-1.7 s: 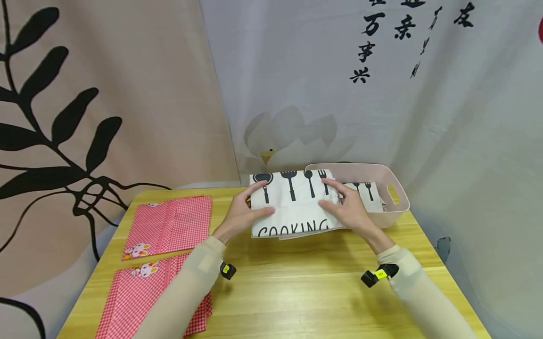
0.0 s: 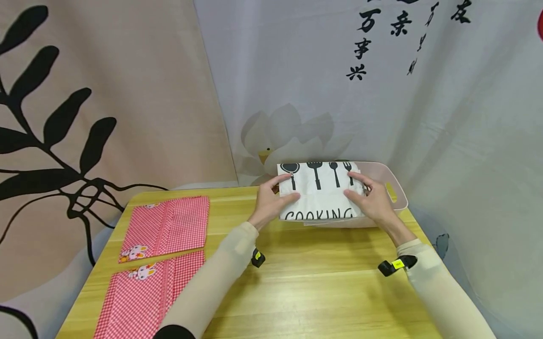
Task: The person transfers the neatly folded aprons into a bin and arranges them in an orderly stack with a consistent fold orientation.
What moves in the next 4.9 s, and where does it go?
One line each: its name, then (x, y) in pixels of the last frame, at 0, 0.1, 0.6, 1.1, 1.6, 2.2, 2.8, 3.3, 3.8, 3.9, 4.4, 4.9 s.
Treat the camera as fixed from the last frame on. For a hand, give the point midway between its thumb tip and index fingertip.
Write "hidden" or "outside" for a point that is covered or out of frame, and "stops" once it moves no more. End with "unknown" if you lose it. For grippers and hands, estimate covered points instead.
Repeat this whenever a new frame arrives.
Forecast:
white apron with black utensil print: (321, 192) (322, 191) (330, 187) (337, 184) (341, 183) (345, 183) (348, 184) (347, 188) (345, 194) stops
left hand: (291, 186) (293, 185) (298, 181) (305, 178) (311, 177) (317, 176) (320, 177) (318, 182) (317, 187) (317, 186) (321, 186) (323, 188)
right hand: (341, 182) (343, 181) (349, 178) (355, 175) (360, 174) (365, 175) (366, 175) (365, 182) (367, 185) (366, 184) (360, 181) (357, 183)

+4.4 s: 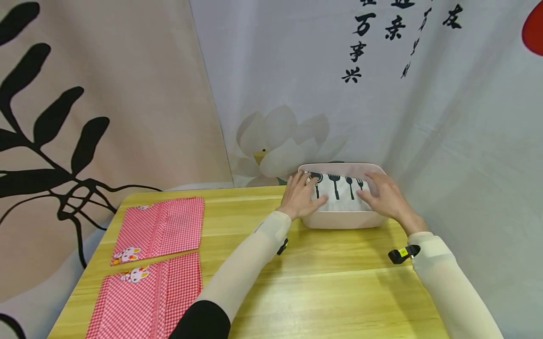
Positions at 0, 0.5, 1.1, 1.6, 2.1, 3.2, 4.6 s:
left hand: (317, 186) (319, 189) (309, 194) (295, 199) (279, 204) (248, 215) (209, 238)
right hand: (355, 182) (352, 184) (347, 189) (334, 194) (321, 197) (289, 206) (255, 228)

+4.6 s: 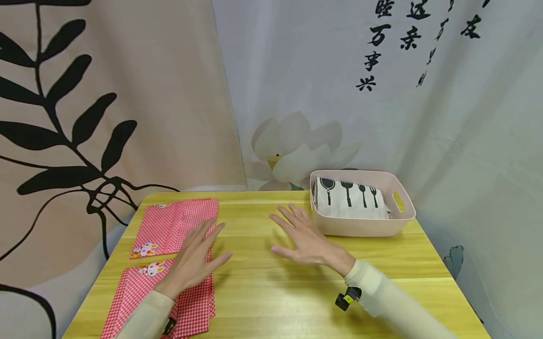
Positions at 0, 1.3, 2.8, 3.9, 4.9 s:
left hand: (222, 237) (189, 243) (137, 277) (139, 286) (150, 282)
right hand: (266, 230) (248, 240) (199, 277) (185, 287) (191, 285)

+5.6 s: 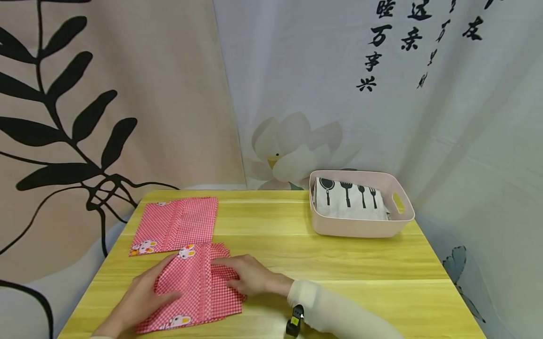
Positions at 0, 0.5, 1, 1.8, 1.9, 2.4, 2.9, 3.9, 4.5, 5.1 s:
red checkered apron with rabbit print: (194, 285) (211, 278) (228, 267) (250, 250) (251, 249) (260, 241) (263, 241) (258, 253) stops
left hand: (175, 271) (189, 264) (200, 255) (216, 240) (218, 238) (232, 235) (237, 231) (234, 244) stops
right hand: (214, 271) (232, 263) (247, 253) (269, 240) (270, 240) (283, 232) (286, 234) (270, 248) stops

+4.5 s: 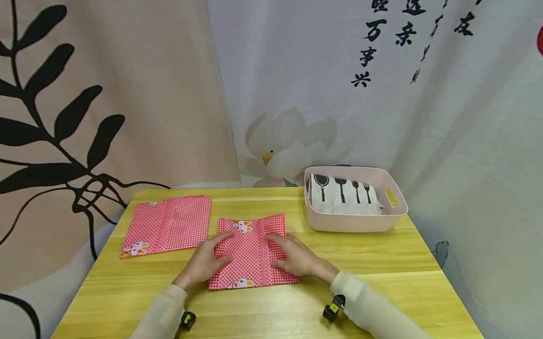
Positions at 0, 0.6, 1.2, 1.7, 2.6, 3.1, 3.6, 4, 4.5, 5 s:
red checkered apron with rabbit print: (253, 251) (253, 251) (260, 243) (272, 232) (305, 216) (323, 208) (336, 200) (344, 195) (348, 191) (351, 189)
left hand: (229, 244) (229, 244) (233, 234) (242, 224) (273, 208) (290, 201) (304, 194) (310, 187) (314, 185) (317, 185)
right hand: (263, 248) (265, 246) (273, 234) (288, 224) (321, 209) (339, 202) (353, 195) (358, 188) (362, 182) (364, 181)

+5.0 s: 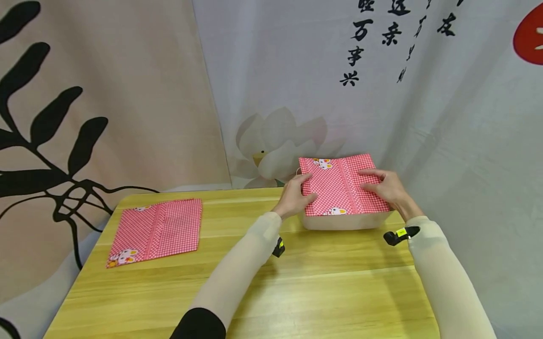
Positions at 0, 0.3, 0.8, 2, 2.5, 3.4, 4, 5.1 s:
left hand: (309, 183) (312, 182) (313, 183) (321, 190) (322, 190) (315, 193) (305, 196) (270, 203)
right hand: (354, 179) (356, 179) (357, 182) (360, 182) (352, 182) (345, 188) (336, 192) (306, 200)

